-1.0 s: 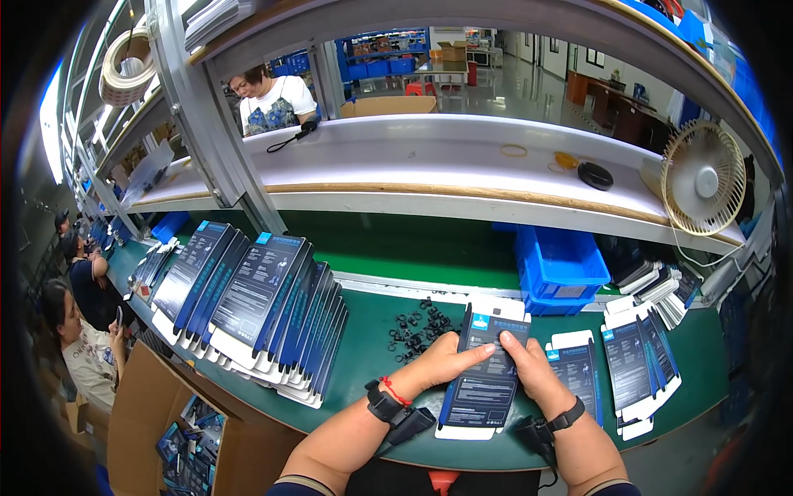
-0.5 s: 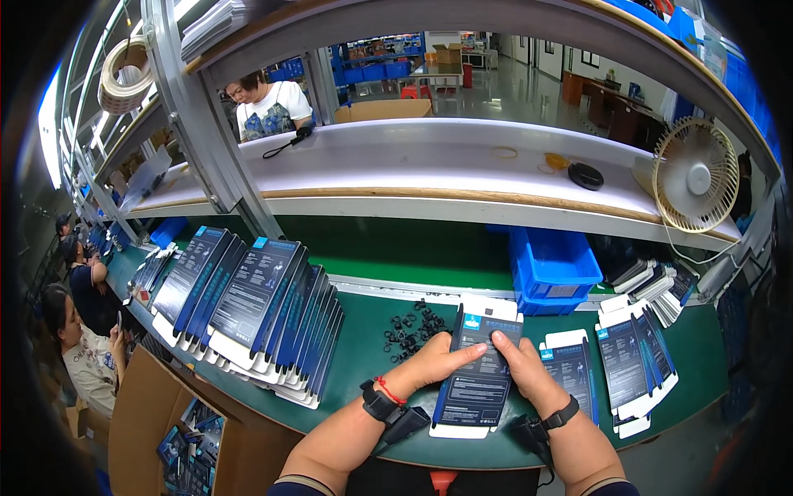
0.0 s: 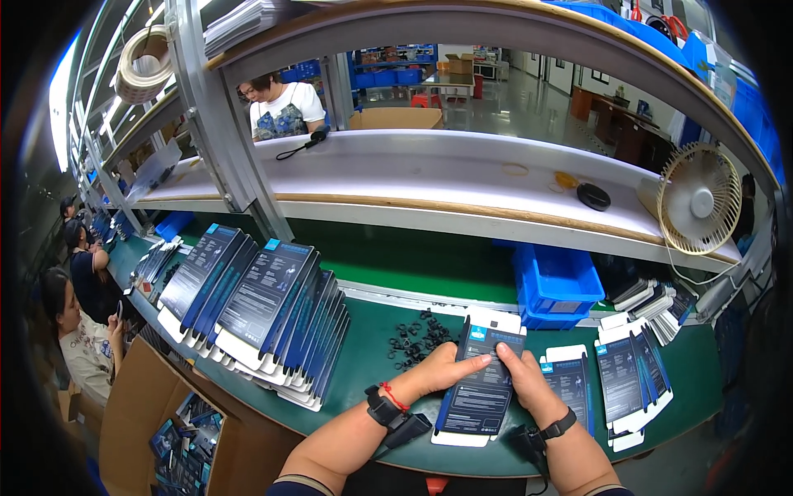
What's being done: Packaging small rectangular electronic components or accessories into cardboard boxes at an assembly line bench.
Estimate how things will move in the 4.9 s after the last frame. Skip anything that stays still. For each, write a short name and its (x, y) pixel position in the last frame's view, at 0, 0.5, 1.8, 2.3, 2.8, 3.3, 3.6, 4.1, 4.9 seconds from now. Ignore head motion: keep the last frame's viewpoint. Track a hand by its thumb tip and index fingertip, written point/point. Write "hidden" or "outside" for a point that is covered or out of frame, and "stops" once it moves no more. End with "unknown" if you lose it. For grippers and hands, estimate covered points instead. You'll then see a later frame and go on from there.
right hand: (500, 346)/(486, 351) (513, 345)/(509, 342) (516, 342)/(517, 336) stops

